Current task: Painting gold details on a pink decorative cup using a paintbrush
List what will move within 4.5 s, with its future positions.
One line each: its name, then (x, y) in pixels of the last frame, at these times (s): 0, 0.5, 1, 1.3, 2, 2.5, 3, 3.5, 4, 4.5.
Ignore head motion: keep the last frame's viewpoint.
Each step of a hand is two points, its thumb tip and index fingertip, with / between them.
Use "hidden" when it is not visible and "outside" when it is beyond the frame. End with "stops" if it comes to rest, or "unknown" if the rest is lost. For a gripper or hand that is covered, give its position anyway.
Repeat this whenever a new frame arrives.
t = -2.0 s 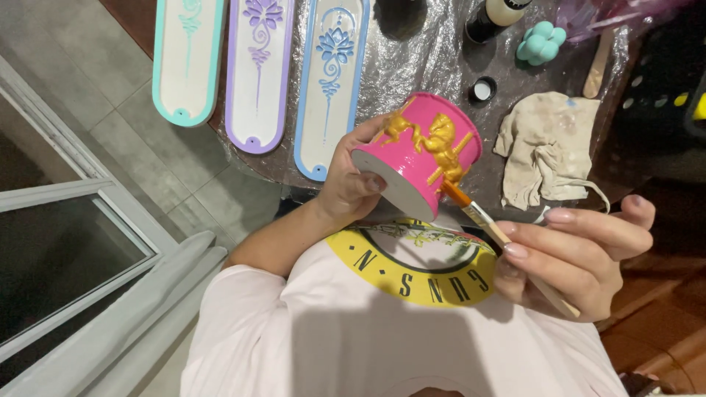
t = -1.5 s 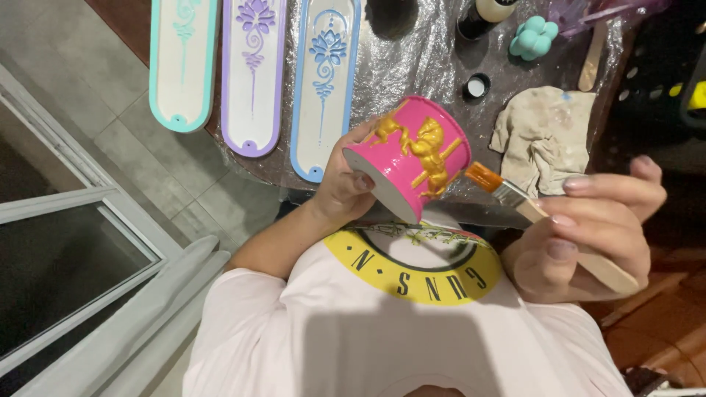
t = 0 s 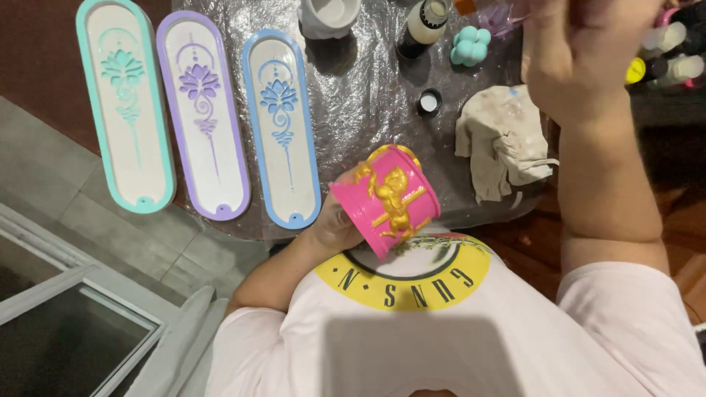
pink cup with gold carousel horses: (385, 202) (392, 205) (387, 203) (381, 177) (386, 178) (384, 173) (381, 178) (380, 184) (377, 183) (365, 194)
flat paintbrush with wooden handle: hidden hidden hidden (539, 196) (522, 203) (496, 239) (541, 219) (518, 183) (488, 186) (540, 187)
left hand: (341, 222)/(396, 162) (349, 222)/(400, 168) (346, 216)/(392, 167) (334, 188)/(374, 152) (337, 188)/(382, 154) (337, 188)/(378, 150) (335, 192)/(374, 153) (329, 194)/(385, 156) (324, 194)/(382, 156) (316, 196)/(378, 160)

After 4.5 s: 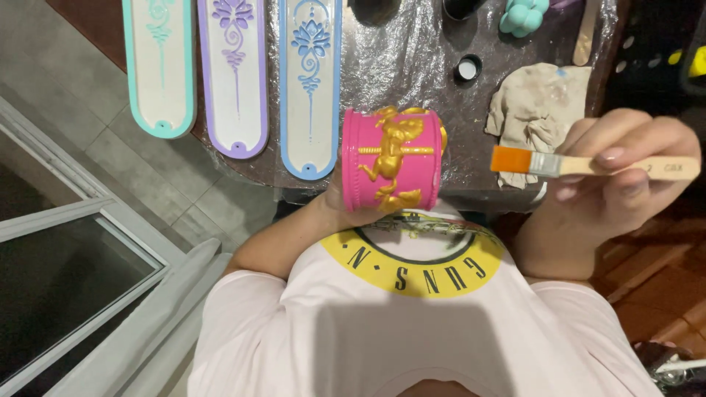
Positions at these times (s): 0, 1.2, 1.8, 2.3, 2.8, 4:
pink cup with gold carousel horses: (392, 160) (391, 177) (394, 177) (398, 180) (401, 180) (410, 197)
flat paintbrush with wooden handle: (591, 165) (536, 245) (536, 258) (520, 249) (535, 262) (551, 257)
left hand: (341, 152)/(411, 127) (336, 160)/(393, 118) (342, 187)/(394, 132) (348, 201)/(394, 137) (352, 200)/(393, 138) (374, 237)/(394, 144)
right hand: (621, 172)/(593, 162) (560, 266)/(540, 249) (523, 281)/(521, 250) (519, 270)/(516, 250) (529, 281)/(521, 253) (556, 266)/(545, 253)

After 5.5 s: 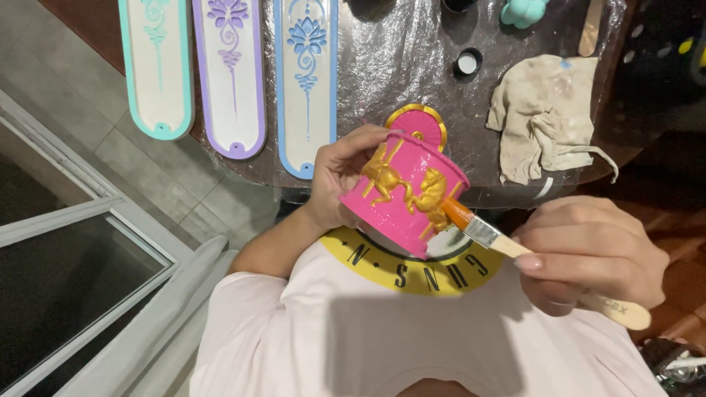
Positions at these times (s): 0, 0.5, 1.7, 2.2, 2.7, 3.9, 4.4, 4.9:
pink cup with gold carousel horses: (405, 192) (403, 189) (405, 166) (405, 162) (397, 130) (396, 118) stops
flat paintbrush with wooden handle: (541, 266) (531, 271) (496, 266) (496, 268) (564, 184) (485, 173) (488, 168) (487, 188)
left hand: (373, 214)/(388, 139) (371, 211)/(388, 135) (353, 196)/(394, 128) (363, 189)/(405, 126) (348, 149)/(392, 106) (346, 136)/(391, 100) (345, 135)/(393, 97) (349, 142)/(386, 101)
right hand: (565, 291)/(533, 262) (544, 289)/(526, 272) (494, 272)/(484, 255) (488, 279)/(480, 258) (557, 188)/(571, 171) (434, 152)/(477, 157) (445, 152)/(486, 160) (477, 190)/(465, 164)

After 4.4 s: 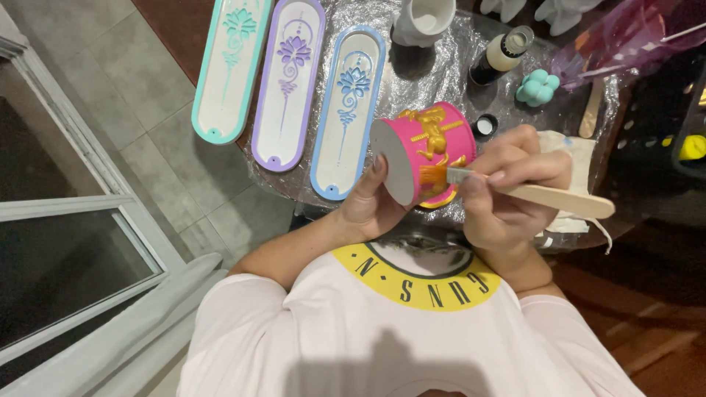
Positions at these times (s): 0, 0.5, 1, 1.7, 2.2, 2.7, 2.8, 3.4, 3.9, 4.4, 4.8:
flat paintbrush with wooden handle: (514, 190) (514, 203) (469, 242) (457, 229) (459, 230) (497, 214) (489, 206) (472, 220) (485, 236) (473, 247) (469, 229)
left hand: (380, 159)/(420, 138) (382, 166)/(413, 141) (374, 151)/(411, 140) (370, 141)/(412, 136) (369, 147)/(413, 138) (374, 161)/(414, 134) (373, 161)/(412, 131) (372, 157)/(409, 138) stops
right hand: (479, 173)/(512, 183) (507, 201)/(495, 185) (456, 234)/(444, 224) (445, 224)/(438, 212) (448, 228)/(441, 218) (488, 201)/(470, 192) (488, 197)/(471, 191) (460, 214)/(452, 204) (468, 235)/(458, 216) (462, 240)/(452, 225) (460, 230)/(454, 215)

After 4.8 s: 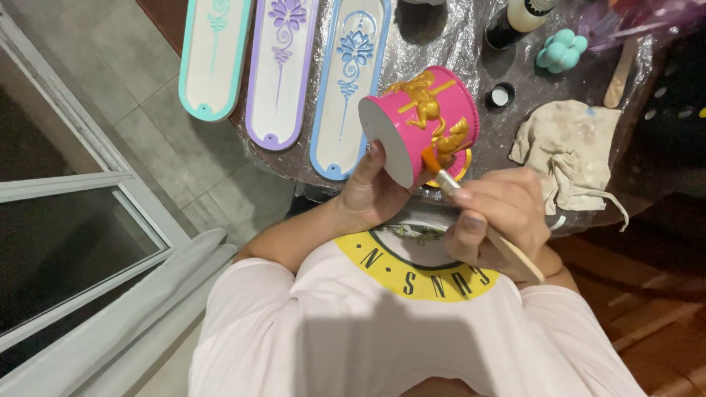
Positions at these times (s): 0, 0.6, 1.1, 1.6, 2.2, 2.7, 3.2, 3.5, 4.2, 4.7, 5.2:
pink cup with gold carousel horses: (419, 125) (417, 126) (417, 126) (416, 125) (423, 139) (421, 141) (421, 139) (424, 143) (417, 136) (423, 152) (421, 153)
flat paintbrush with wooden handle: (481, 219) (500, 233) (517, 230) (508, 208) (524, 216) (527, 203) (517, 225) (532, 235) (491, 246) (578, 234) (541, 255)
left hand: (370, 136)/(413, 117) (371, 139)/(412, 119) (374, 144)/(411, 113) (374, 149)/(421, 112) (382, 159)/(416, 114) (384, 164)/(411, 123) (387, 167)/(409, 123) (388, 167)/(409, 122) (371, 147)/(409, 126) (389, 186)/(410, 121) (384, 194)/(404, 116)
right hand: (472, 221)/(465, 202) (490, 222)/(480, 204) (506, 218)/(493, 205) (506, 208)/(490, 194) (520, 203)/(499, 191) (524, 192)/(504, 181) (514, 216)/(494, 202) (523, 227)/(500, 207) (474, 242)/(463, 226) (588, 238)/(560, 217) (539, 259)/(517, 237)

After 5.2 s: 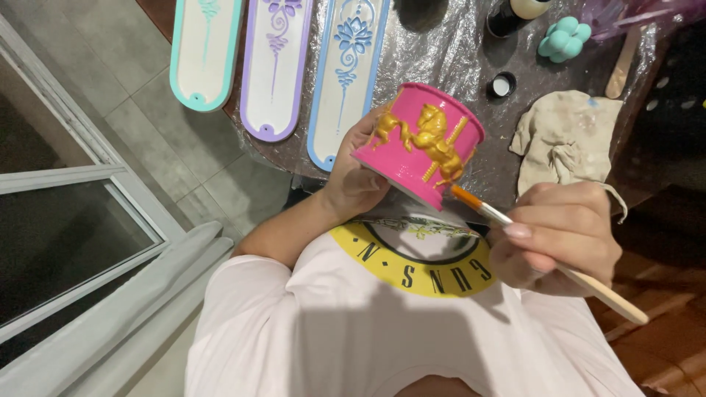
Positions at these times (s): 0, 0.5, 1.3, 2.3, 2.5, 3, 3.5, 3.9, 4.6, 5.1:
pink cup with gold carousel horses: (419, 144) (420, 144) (420, 128) (424, 132) (425, 131) (424, 134) (425, 132) (424, 132) (419, 128) (418, 134)
flat paintbrush with wooden handle: (543, 253) (538, 257) (584, 217) (514, 227) (515, 231) (522, 233) (553, 228) (519, 238) (547, 228) (531, 216)
left hand: (381, 188)/(402, 106) (385, 187)/(401, 104) (368, 138)/(422, 115) (374, 146)/(420, 110) (377, 149)/(419, 111) (374, 145)/(419, 113) (374, 144)/(427, 113) (375, 142)/(425, 115) (370, 145)/(421, 112) (367, 145)/(421, 112)
right hand: (540, 258)/(518, 233) (517, 258)/(498, 232) (555, 226)/(551, 182) (498, 234)/(503, 203) (498, 236)/(500, 206) (499, 222)/(498, 203) (530, 221)/(529, 197) (496, 231)/(498, 209) (537, 229)/(533, 208) (517, 219)/(519, 198)

